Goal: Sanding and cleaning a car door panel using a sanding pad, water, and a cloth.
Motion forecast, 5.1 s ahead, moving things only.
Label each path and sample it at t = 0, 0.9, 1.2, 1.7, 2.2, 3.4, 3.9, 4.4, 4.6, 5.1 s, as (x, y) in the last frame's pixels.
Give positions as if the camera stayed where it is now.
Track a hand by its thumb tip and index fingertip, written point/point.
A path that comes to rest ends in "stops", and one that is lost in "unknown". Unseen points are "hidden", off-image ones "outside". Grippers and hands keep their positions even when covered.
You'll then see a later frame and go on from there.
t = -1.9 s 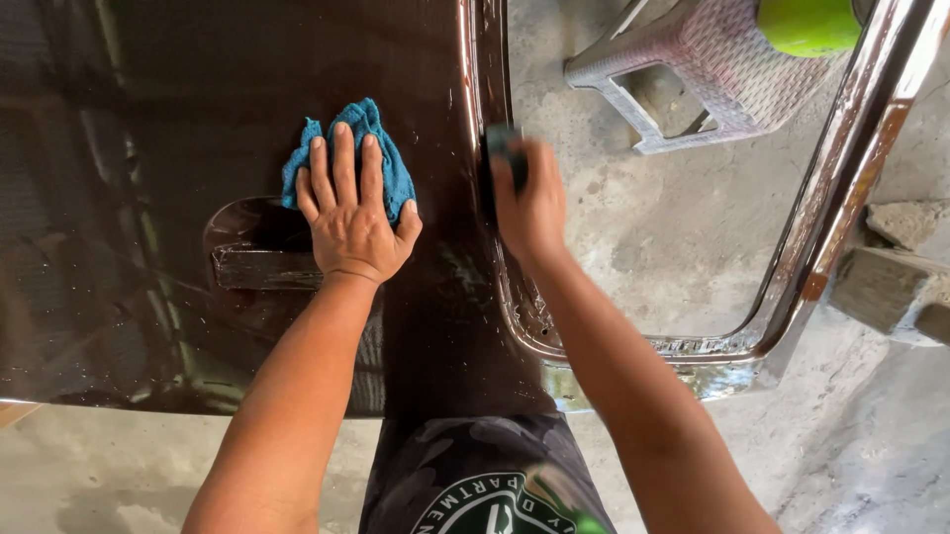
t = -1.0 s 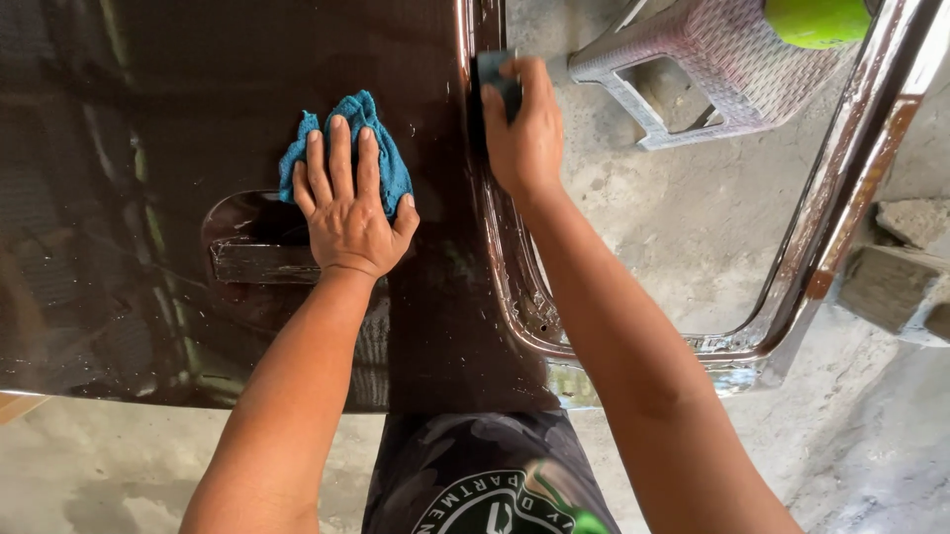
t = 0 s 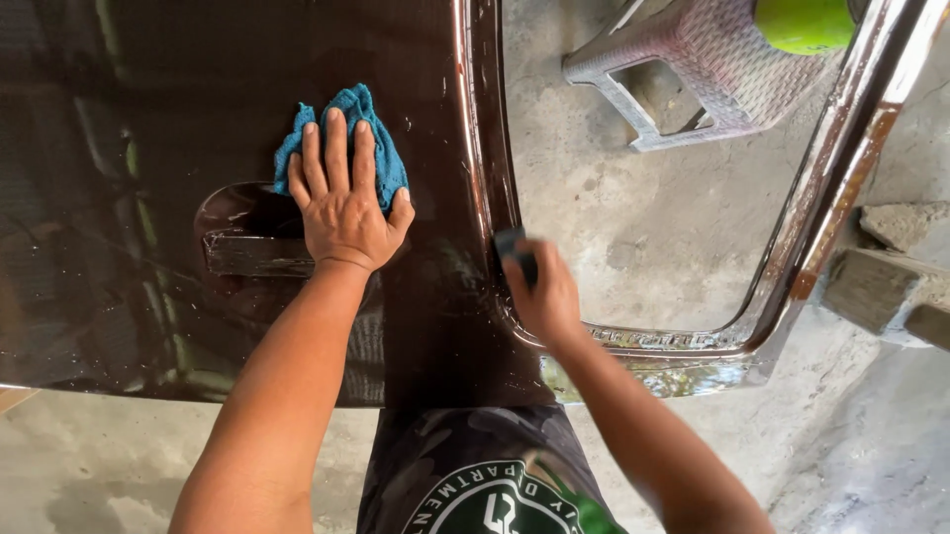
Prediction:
blue cloth: (343, 145) (346, 146) (347, 148) (348, 152) (345, 154) (667, 351) (531, 342) stops
dark sanding pad: (515, 257) (535, 303) (500, 179) (541, 303) (515, 277) (731, 364) (679, 364) (672, 349) (623, 345) (695, 350)
left hand: (402, 187)/(359, 122) (403, 188)/(360, 121) (403, 190)/(357, 122) (403, 193)/(361, 124) (401, 190)/(357, 123) (687, 395)/(702, 352) (562, 376)/(553, 328) (569, 374)/(555, 328) stops
right hand: (509, 263)/(525, 248) (527, 307)/(542, 292) (496, 192)/(511, 176) (532, 308)/(548, 295) (513, 288)/(526, 271) (723, 369)/(737, 361) (686, 372)/(695, 357) (672, 354)/(671, 335) (627, 349)/(620, 331) (696, 351)/(696, 332)

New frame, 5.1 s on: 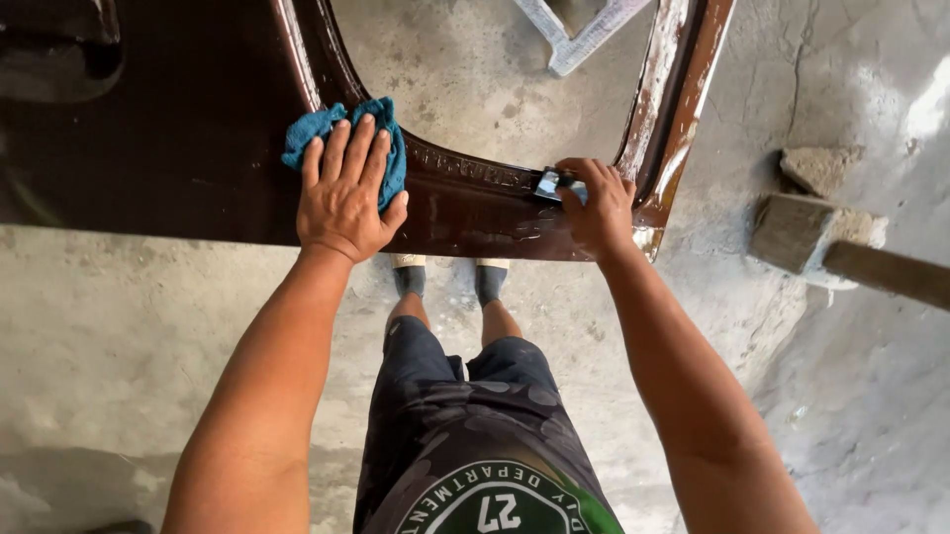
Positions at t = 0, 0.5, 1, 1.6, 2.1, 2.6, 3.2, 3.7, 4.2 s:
blue cloth: (349, 145) (458, 184) (353, 151) (359, 150) stops
dark sanding pad: (560, 187) (549, 184) (560, 183) (561, 180) (547, 165) (513, 167) (515, 156) (511, 181) (500, 178)
left hand: (402, 192)/(384, 131) (511, 219)/(485, 165) (415, 170)/(370, 126) (420, 172)/(371, 126) stops
right hand: (561, 189)/(560, 164) (553, 191)/(551, 164) (551, 205)/(566, 173) (557, 202)/(569, 173) (532, 191)/(556, 162) (497, 199)/(526, 165) (526, 143)/(527, 124) (532, 189)/(531, 170) (519, 195)/(528, 160)

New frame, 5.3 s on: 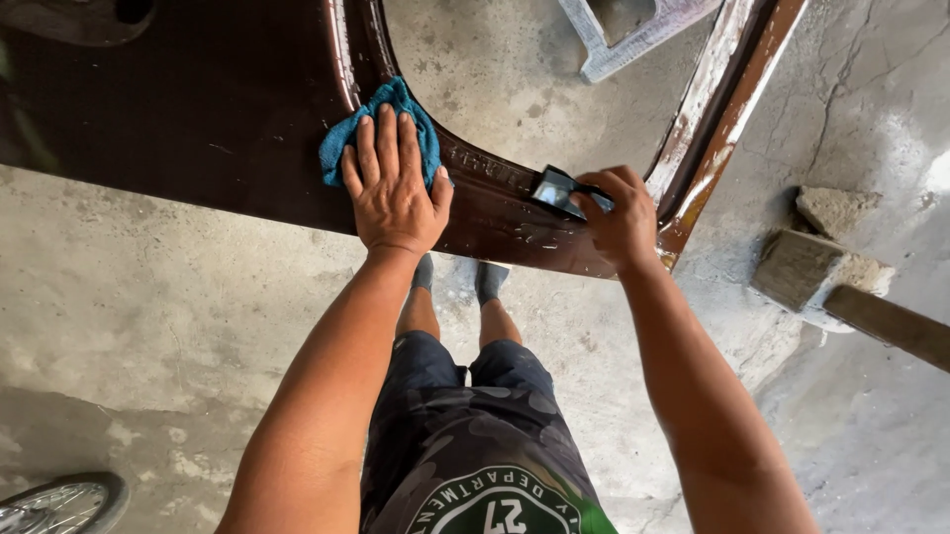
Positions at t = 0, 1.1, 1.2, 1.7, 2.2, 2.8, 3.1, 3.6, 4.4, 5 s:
blue cloth: (382, 136) (383, 138) (382, 138) (382, 147) (387, 149) (392, 142) (395, 142) (364, 142) (389, 167) (389, 168)
dark sanding pad: (566, 194) (485, 167) (513, 177) (467, 167) (474, 167) (473, 167) (474, 169) (466, 165) stops
left hand: (441, 169)/(405, 117) (438, 171)/(404, 118) (437, 170)/(402, 117) (437, 175)/(403, 123) (438, 184)/(412, 125) (423, 194)/(427, 137) (425, 191)/(428, 134) (393, 180)/(385, 138) (429, 156)/(423, 146) (427, 158)/(421, 151)
right hand: (573, 198)/(580, 185) (499, 171)/(505, 157) (527, 183)/(533, 170) (483, 171)/(488, 155) (484, 169)/(504, 155) (481, 177)/(504, 161) (477, 178)/(499, 158) (479, 180)/(503, 161) (472, 182)/(488, 153) (491, 154)/(490, 150)

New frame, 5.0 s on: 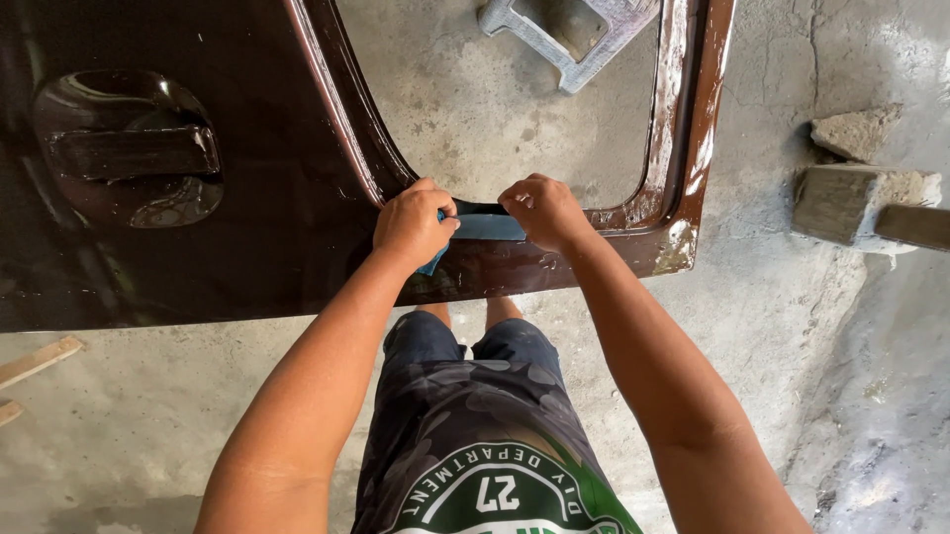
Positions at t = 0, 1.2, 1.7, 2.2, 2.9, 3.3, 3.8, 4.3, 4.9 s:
blue cloth: (427, 242) (421, 241) (410, 230) (411, 230) (427, 247) (422, 236) (415, 224) (343, 211) (294, 207)
dark sanding pad: (487, 223) (478, 223) (478, 226) (480, 242) (476, 211) (479, 214) (479, 217) (494, 220) (510, 216)
left hand: (455, 225)/(449, 221) (457, 220)/(453, 215) (455, 225)/(455, 207) (458, 231)/(455, 217) (475, 220)/(466, 210) (473, 217)/(467, 209) (470, 216)/(467, 210) (376, 202)/(350, 185) (356, 212)/(312, 179)
right hand: (505, 203)/(503, 200) (491, 228)/(492, 208) (488, 237)/(494, 210) (485, 251)/(496, 227) (487, 222)/(482, 204) (489, 213)/(487, 205) (488, 214)/(485, 209) (501, 220)/(502, 209) (519, 214)/(520, 203)

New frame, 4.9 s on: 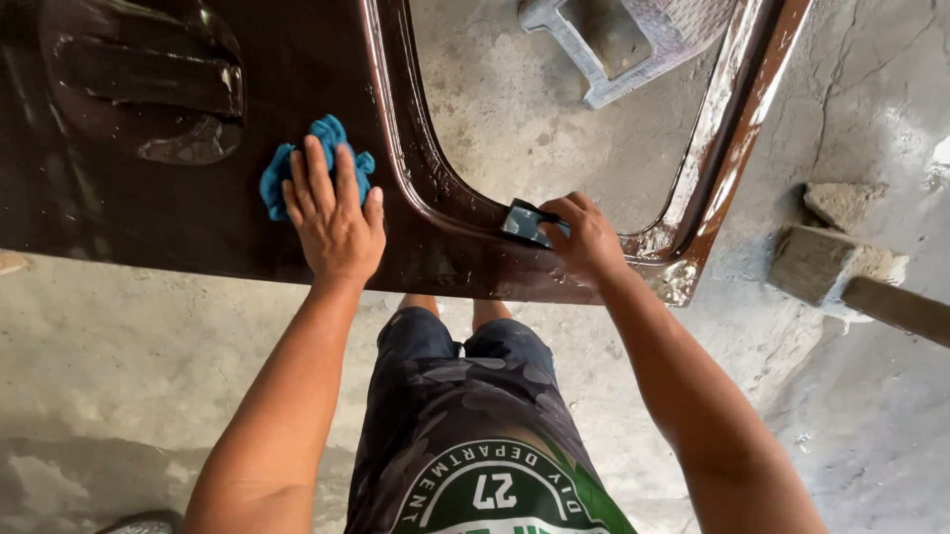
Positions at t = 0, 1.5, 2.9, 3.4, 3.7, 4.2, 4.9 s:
blue cloth: (316, 171) (435, 231) outside stops
dark sanding pad: (531, 224) (497, 217) (400, 64) outside (416, 126) outside outside
left hand: (379, 188)/(341, 145) (476, 263)/(457, 217) (318, 0)/outside (319, 4)/outside stops
right hand: (541, 224)/(543, 213) (512, 218)/(508, 202) (403, 60)/(423, 39) outside (421, 126)/(435, 109) outside outside

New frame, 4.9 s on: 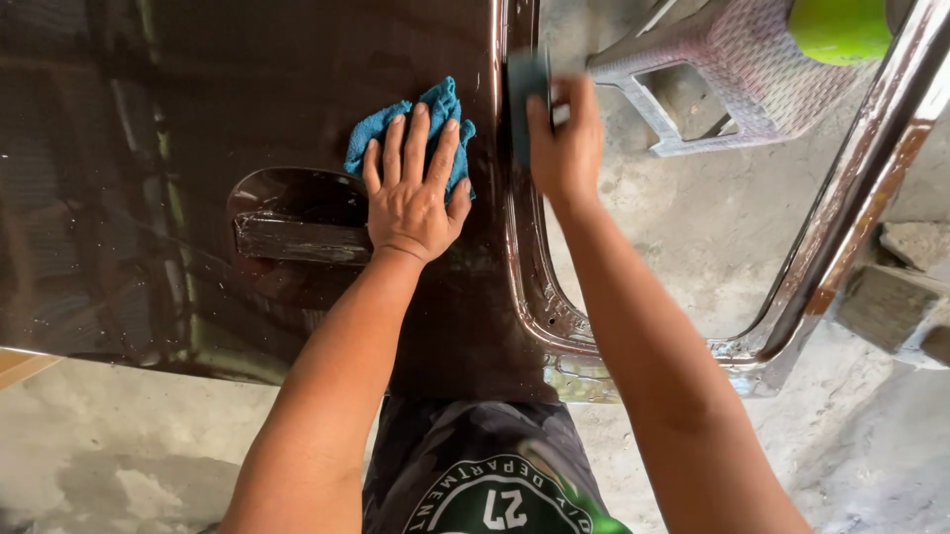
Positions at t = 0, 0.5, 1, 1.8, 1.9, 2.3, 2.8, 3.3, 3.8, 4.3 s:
blue cloth: (413, 136) (414, 140) (411, 136) (388, 175) (393, 175) (417, 215) (419, 211) (419, 212) (417, 210) (477, 88)
dark sanding pad: (530, 105) (529, 109) (542, 257) (539, 252) (535, 220) (529, 166) (527, 139) (541, 264) (529, 159) (556, 307)
left hand: (466, 182)/(455, 121) (466, 183)/(453, 122) (465, 181)/(452, 121) (435, 218)/(431, 160) (445, 223)/(440, 165) (450, 272)/(464, 213) (465, 257)/(461, 198) (463, 256)/(460, 199) (464, 257)/(461, 198) (524, 140)/(521, 74)
right hand: (534, 102)/(552, 88) (532, 98)/(554, 82) (545, 254)/(559, 237) (543, 252)/(558, 234) (540, 217)/(556, 202) (532, 163)/(550, 141) (530, 139)/(556, 118) (543, 261)/(559, 245) (530, 156)/(552, 138) (562, 308)/(576, 291)

